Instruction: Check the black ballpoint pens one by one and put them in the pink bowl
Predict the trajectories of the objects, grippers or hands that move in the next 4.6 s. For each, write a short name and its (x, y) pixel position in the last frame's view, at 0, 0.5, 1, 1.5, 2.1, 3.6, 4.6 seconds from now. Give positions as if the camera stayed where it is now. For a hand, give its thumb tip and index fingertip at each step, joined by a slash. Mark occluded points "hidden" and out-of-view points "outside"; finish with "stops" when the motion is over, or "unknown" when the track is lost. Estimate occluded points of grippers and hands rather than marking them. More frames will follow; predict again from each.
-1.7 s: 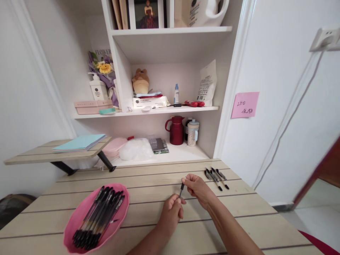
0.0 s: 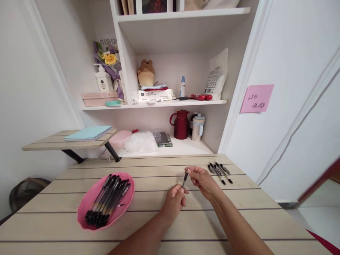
black ballpoint pen: (184, 183) (184, 184) (184, 184) (184, 183) (185, 183) (184, 185) (165, 175)
black and clear pen cap: (210, 169) (210, 169) (210, 169) (210, 169) hidden (187, 175) (169, 168)
left hand: (185, 190)/(187, 194) (185, 190)/(187, 195) (185, 190)/(187, 195) (185, 190)/(187, 194) (185, 189)/(187, 194) (185, 190)/(188, 196) (162, 184)/(164, 184)
right hand: (187, 171)/(186, 171) (188, 171)/(187, 172) (188, 170)/(190, 175) (188, 170)/(190, 175) (207, 165)/(207, 167) (184, 176)/(185, 175) (197, 203)/(198, 206)

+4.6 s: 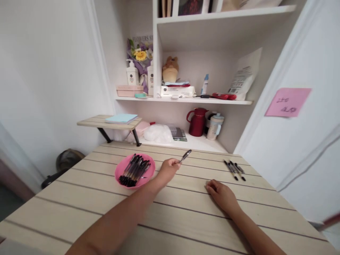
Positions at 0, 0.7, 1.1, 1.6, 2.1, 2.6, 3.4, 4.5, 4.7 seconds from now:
black ballpoint pen: (183, 159) (129, 164) hidden hidden hidden hidden hidden hidden hidden
black ballpoint pen: (231, 170) (231, 170) (231, 170) (230, 169) (193, 174) (193, 172) (206, 180) stops
left hand: (180, 165)/(181, 166) (131, 168)/(129, 167) (133, 169)/(131, 168) (179, 180)/(184, 178) (200, 172)/(200, 175) (199, 172)/(198, 177) (209, 183)/(210, 187) (210, 184)/(210, 190) (210, 185)/(210, 190)
right hand: (208, 187)/(208, 190) (207, 189)/(208, 190) (208, 187)/(209, 190) (232, 174)/(233, 177) (203, 181)/(205, 187) (233, 170)/(235, 172) (225, 167)/(225, 170) (216, 168)/(214, 171) (215, 168)/(213, 172)

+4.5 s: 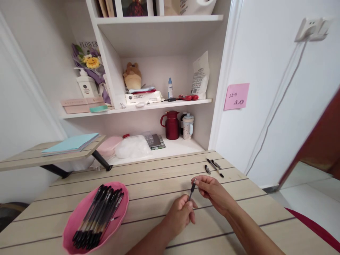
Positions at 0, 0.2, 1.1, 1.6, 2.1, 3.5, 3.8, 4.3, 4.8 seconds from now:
black and clear pen cap: (208, 169) (208, 169) (208, 169) (208, 169) (208, 169) (195, 166) (195, 166) (190, 178) (187, 180)
left hand: (193, 202)/(195, 207) (194, 203)/(195, 208) (193, 202)/(195, 207) (193, 202)/(194, 207) (192, 203)/(195, 208) (186, 195)/(188, 201) stops
right hand: (195, 181)/(194, 184) (194, 181)/(194, 185) (195, 183)/(194, 184) (194, 183)/(193, 184) (194, 183)/(193, 183) (193, 169)/(194, 171) (193, 169)/(192, 164) (189, 178)/(188, 176) (186, 181)/(185, 179)

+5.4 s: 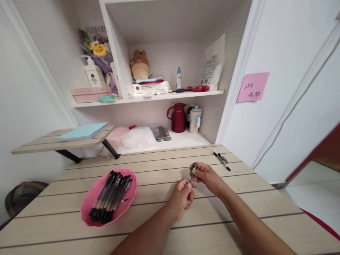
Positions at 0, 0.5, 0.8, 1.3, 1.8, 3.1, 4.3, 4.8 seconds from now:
black ballpoint pen: (191, 181) (189, 178) (139, 170) (110, 185) hidden hidden hidden hidden
black ballpoint pen: (222, 161) (222, 161) (222, 161) (222, 161) (220, 160) (181, 182) (196, 185) (195, 184)
black and clear pen cap: (193, 170) (191, 170) (141, 165) hidden hidden hidden hidden hidden
left hand: (192, 184)/(193, 188) (189, 183)/(191, 185) (138, 182)/(140, 184) (114, 196)/(116, 191) (149, 196)/(151, 198) (185, 179)/(188, 183) (197, 189)/(198, 193) (197, 188)/(197, 192)
right hand: (192, 172)/(191, 170) (197, 175)/(197, 182) (196, 196)/(198, 198) (195, 196)/(197, 198) (219, 170)/(220, 172) (224, 161)/(225, 161) (206, 165)/(204, 169) (203, 170)/(203, 174)

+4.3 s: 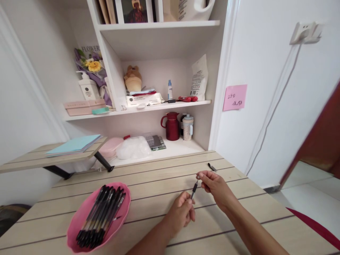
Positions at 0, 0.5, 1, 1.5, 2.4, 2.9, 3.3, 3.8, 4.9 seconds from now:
black ballpoint pen: (192, 196) (191, 195) (192, 194) (192, 195) (193, 197) (192, 197) (192, 197) (192, 197) (184, 193)
right hand: (199, 174)/(198, 178) (196, 179)/(197, 183) (196, 181)/(194, 182) (197, 182)/(193, 181) (198, 182)/(194, 183) (196, 183)/(199, 187) (196, 183)/(198, 187) (197, 182)/(195, 182) (206, 168)/(206, 169)

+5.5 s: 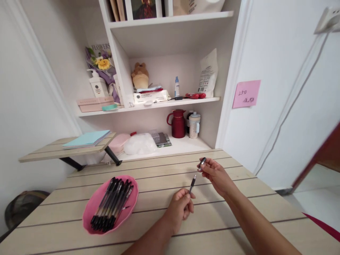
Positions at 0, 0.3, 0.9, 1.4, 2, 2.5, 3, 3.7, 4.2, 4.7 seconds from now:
black ballpoint pen: (191, 189) (192, 189) (190, 189) (189, 190) (188, 193) (161, 189) (113, 194) hidden hidden hidden
black and clear pen cap: (202, 164) (201, 167) (193, 178) (192, 179) (190, 181) (166, 184) hidden hidden hidden hidden
left hand: (191, 195)/(193, 199) (192, 195)/(194, 199) (191, 194)/(193, 198) (190, 194)/(192, 198) (190, 195)/(191, 197) (155, 198)/(159, 195) (116, 202)/(115, 199) (120, 203)/(119, 203) (124, 202)/(125, 203) (164, 251)/(161, 253)
right hand: (201, 165)/(201, 161) (199, 169)/(200, 161) (192, 178)/(191, 174) (190, 179)/(190, 177) (189, 181)/(188, 178) (200, 203)/(201, 209) (198, 210)/(198, 213) (198, 210)/(196, 212) (198, 210)/(197, 212) (197, 211)/(194, 210)

